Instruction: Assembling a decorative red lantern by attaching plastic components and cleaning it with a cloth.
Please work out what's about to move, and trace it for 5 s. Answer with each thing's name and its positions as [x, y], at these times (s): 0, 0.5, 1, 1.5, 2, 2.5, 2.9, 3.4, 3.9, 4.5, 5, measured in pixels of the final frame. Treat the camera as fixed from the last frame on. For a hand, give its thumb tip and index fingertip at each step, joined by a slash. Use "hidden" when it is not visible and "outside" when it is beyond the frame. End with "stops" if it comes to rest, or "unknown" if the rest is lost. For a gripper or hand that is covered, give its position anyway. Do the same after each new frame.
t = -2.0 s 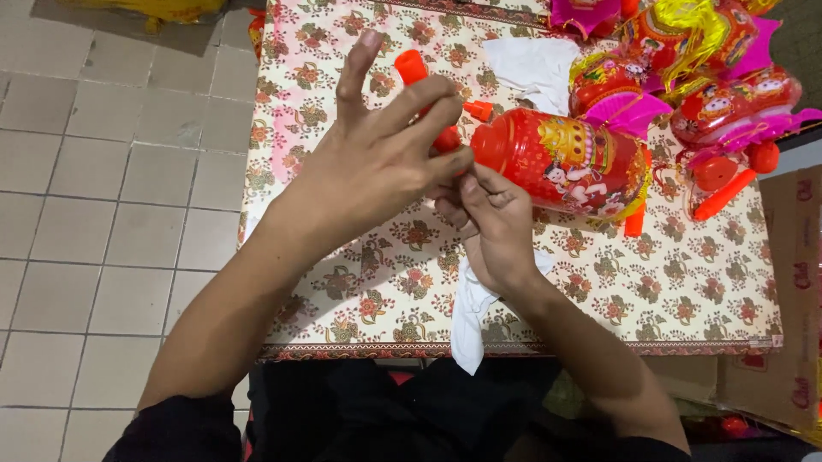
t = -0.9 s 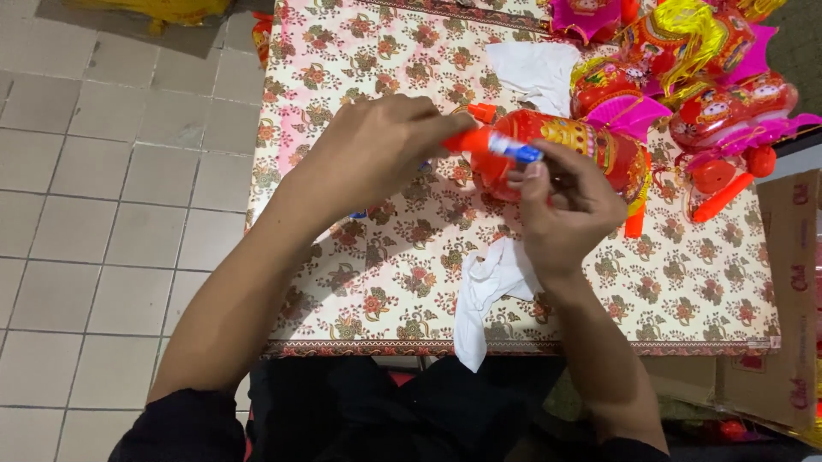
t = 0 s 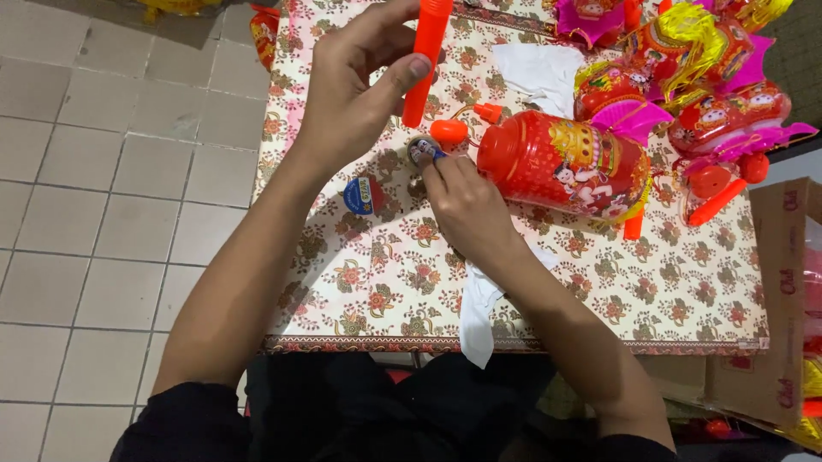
red printed lantern: [565, 164] [570, 167] [612, 177] [601, 161] [625, 172] [613, 178] [602, 175] [637, 189] stops
orange tube handle: [425, 62] [437, 71] [437, 79] [458, 138] [414, 74] [437, 116] [448, 126] [474, 152] [477, 157] [466, 160] [473, 165]
left hand: [426, 55]/[431, 2] [439, 76]/[442, 20] [443, 101]/[440, 107] [483, 191]/[482, 155] [464, 112]/[451, 69] [476, 140]/[470, 129] [489, 153]/[467, 145] [508, 194]/[490, 167] [480, 164]/[490, 141] [467, 164]/[478, 147] [474, 170]/[482, 153]
right hand: [441, 175]/[426, 162] [464, 152]/[472, 138] [524, 119]/[528, 115] [589, 123]/[591, 118] [555, 127]/[559, 125] [508, 153]/[534, 130] [481, 172]/[516, 120] [495, 182]/[511, 164] [529, 176]/[541, 164] [507, 178]/[521, 168] [499, 181]/[513, 178]

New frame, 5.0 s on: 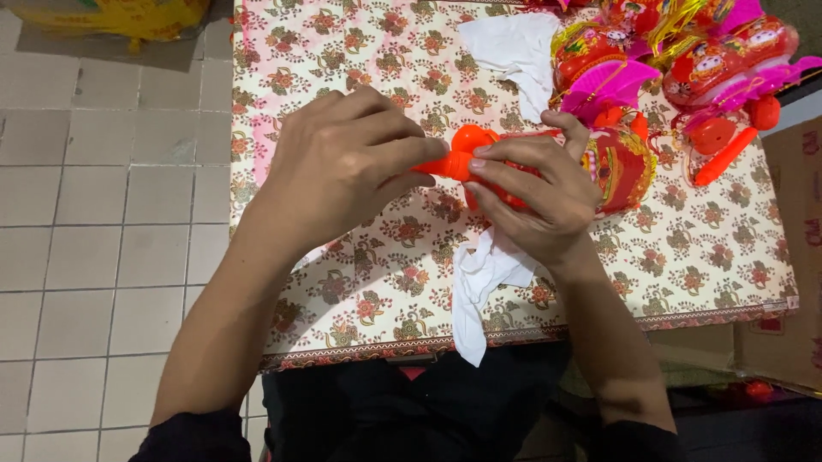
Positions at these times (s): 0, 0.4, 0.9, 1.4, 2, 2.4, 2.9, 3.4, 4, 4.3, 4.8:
orange tube handle: [430, 163] [431, 164] [422, 177] [418, 150] [419, 126] [432, 129] [443, 121] [448, 121] stops
left hand: [434, 167]/[435, 150] [442, 175]/[439, 152] [424, 152]/[410, 175] [442, 176]/[411, 111] [408, 112]/[417, 51] [407, 107]/[405, 29] [393, 90]/[395, 92] [401, 110]/[412, 89] [399, 97]/[409, 118] [407, 119]/[412, 102] [411, 117]/[418, 97]
right hand: [463, 175]/[474, 170] [469, 179]/[480, 166] [453, 189]/[459, 183] [477, 182]/[491, 168] [488, 172]/[503, 156] [501, 168]/[516, 152] [512, 165]/[529, 150] [523, 163]/[537, 146] [519, 170]/[533, 152] [525, 165]/[537, 149] [527, 165]/[539, 147]

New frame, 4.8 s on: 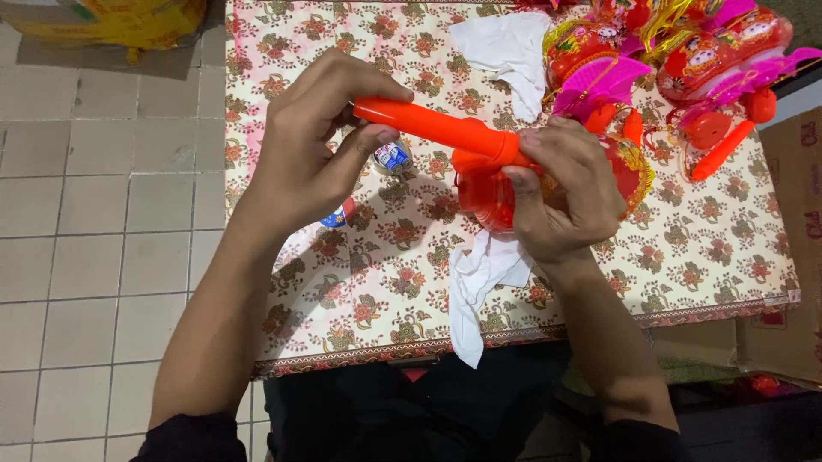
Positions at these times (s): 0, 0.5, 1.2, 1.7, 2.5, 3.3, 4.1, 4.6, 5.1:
red printed lantern: [550, 184] [550, 184] [550, 184] [550, 184] [559, 145] [502, 112] [419, 67] [446, 89] [489, 108]
orange tube handle: [434, 127] [446, 129] [437, 137] [427, 112] [407, 74] [392, 82] [309, 39] [346, 57] [394, 78]
white cloth: [479, 282] [479, 282] [479, 282] [479, 282] [479, 282] [479, 282] [462, 291] [549, 163] [463, 194]
left hand: [395, 120]/[402, 101] [412, 140]/[413, 110] [413, 141]/[406, 121] [400, 120]/[393, 105] [383, 118]/[371, 91] [486, 200]/[423, 97] [392, 112]/[352, 53] [420, 142]/[382, 52] [463, 155]/[420, 71]
right hand: [514, 165]/[526, 146] [530, 163]/[538, 137] [519, 167]/[524, 140] [545, 134]/[556, 75] [540, 199]/[575, 101] [537, 165]/[516, 82] [467, 290]/[436, 239] [574, 146]/[556, 126] [459, 221]/[435, 179]

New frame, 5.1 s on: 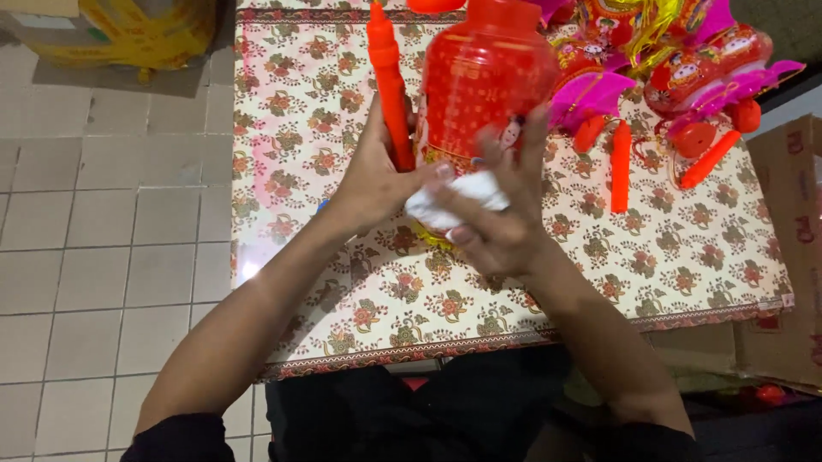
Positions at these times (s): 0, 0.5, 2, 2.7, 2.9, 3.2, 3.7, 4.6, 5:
red printed lantern: [478, 118] [496, 146] [520, 171] [492, 151] [512, 173] [518, 159] [501, 158] [491, 140] [492, 139]
orange tube handle: [390, 92] [414, 92] [460, 136] [434, 99] [451, 112] [468, 114] hidden hidden hidden
white cloth: [456, 199] [547, 137] [601, 122] [517, 171] [585, 122] [590, 108] [569, 113] [561, 103] [553, 103]
left hand: [454, 162]/[415, 86] [445, 168]/[427, 89] [480, 202]/[476, 133] [429, 161]/[456, 122] [446, 177]/[471, 146] [447, 146]/[444, 102] [467, 199]/[479, 154] [445, 176]/[468, 157] [451, 189]/[442, 103]
right hand: [452, 224]/[429, 184] [539, 150]/[591, 90] [625, 117]/[606, 96] [514, 188]/[510, 145] [603, 157]/[602, 99] [622, 130]/[615, 86] [519, 177]/[599, 94] [544, 157]/[580, 88] [546, 154]/[572, 94]

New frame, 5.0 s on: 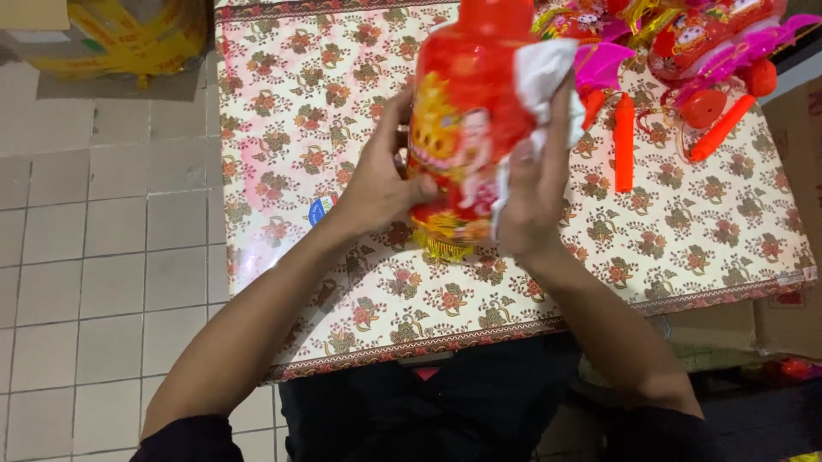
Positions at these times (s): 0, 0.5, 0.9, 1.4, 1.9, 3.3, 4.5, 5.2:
red printed lantern: [473, 128] [449, 109] [483, 154] [484, 155] [465, 156] [481, 154] [459, 148] [447, 140]
white cloth: [539, 83] [426, 212] [548, 82] [562, 120] [494, 110] [557, 75] [495, 101] [519, 90]
left hand: [433, 184]/[425, 91] [397, 128]/[414, 84] [420, 157]/[449, 98] [445, 194]/[460, 117] [428, 174]/[442, 104] [425, 191]/[431, 86] [419, 197]/[428, 84] [424, 187]/[423, 87]
right hand: [532, 140]/[560, 71] [420, 247]/[387, 208] [559, 146]/[580, 62] [584, 127]/[577, 78] [476, 193]/[501, 110] [546, 167]/[600, 77] [485, 215]/[526, 119] [456, 201]/[530, 92]

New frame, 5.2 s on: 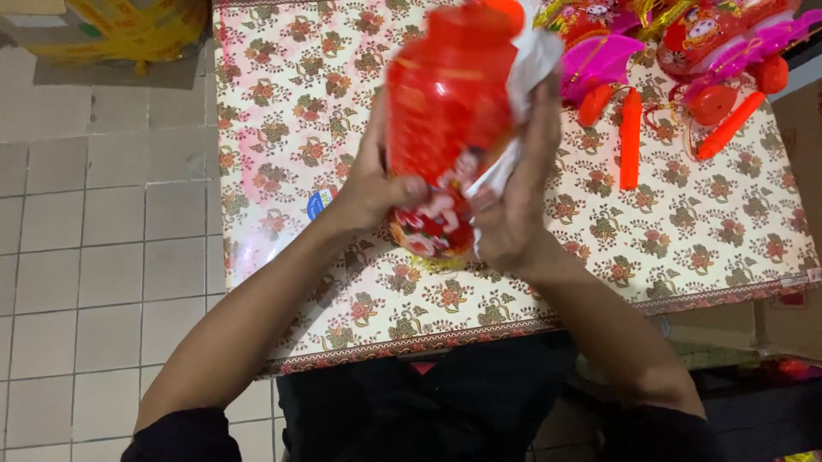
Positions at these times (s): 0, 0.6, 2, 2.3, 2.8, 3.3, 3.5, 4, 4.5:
red printed lantern: [450, 135] [475, 135] [440, 163] [452, 151] [468, 139] [486, 148] [465, 125] [389, 82] [366, 81]
white cloth: [527, 83] [519, 216] [465, 114] [504, 99] [447, 115] [569, 55] [554, 69] [503, 139] [469, 123]
left hand: [425, 183]/[426, 79] [449, 230]/[424, 71] [486, 197]/[484, 139] [497, 186]/[507, 164] [478, 202]/[427, 90] [471, 218]/[442, 78] [448, 187]/[429, 86] [328, 99]/[387, 51] [272, 75]/[355, 39]
right hand: [458, 199]/[538, 86] [569, 150]/[478, 99] [464, 209]/[490, 94] [514, 175]/[501, 95] [451, 197]/[477, 125] [571, 157]/[573, 60] [528, 169]/[549, 77] [522, 128]/[503, 108] [483, 155]/[474, 128]

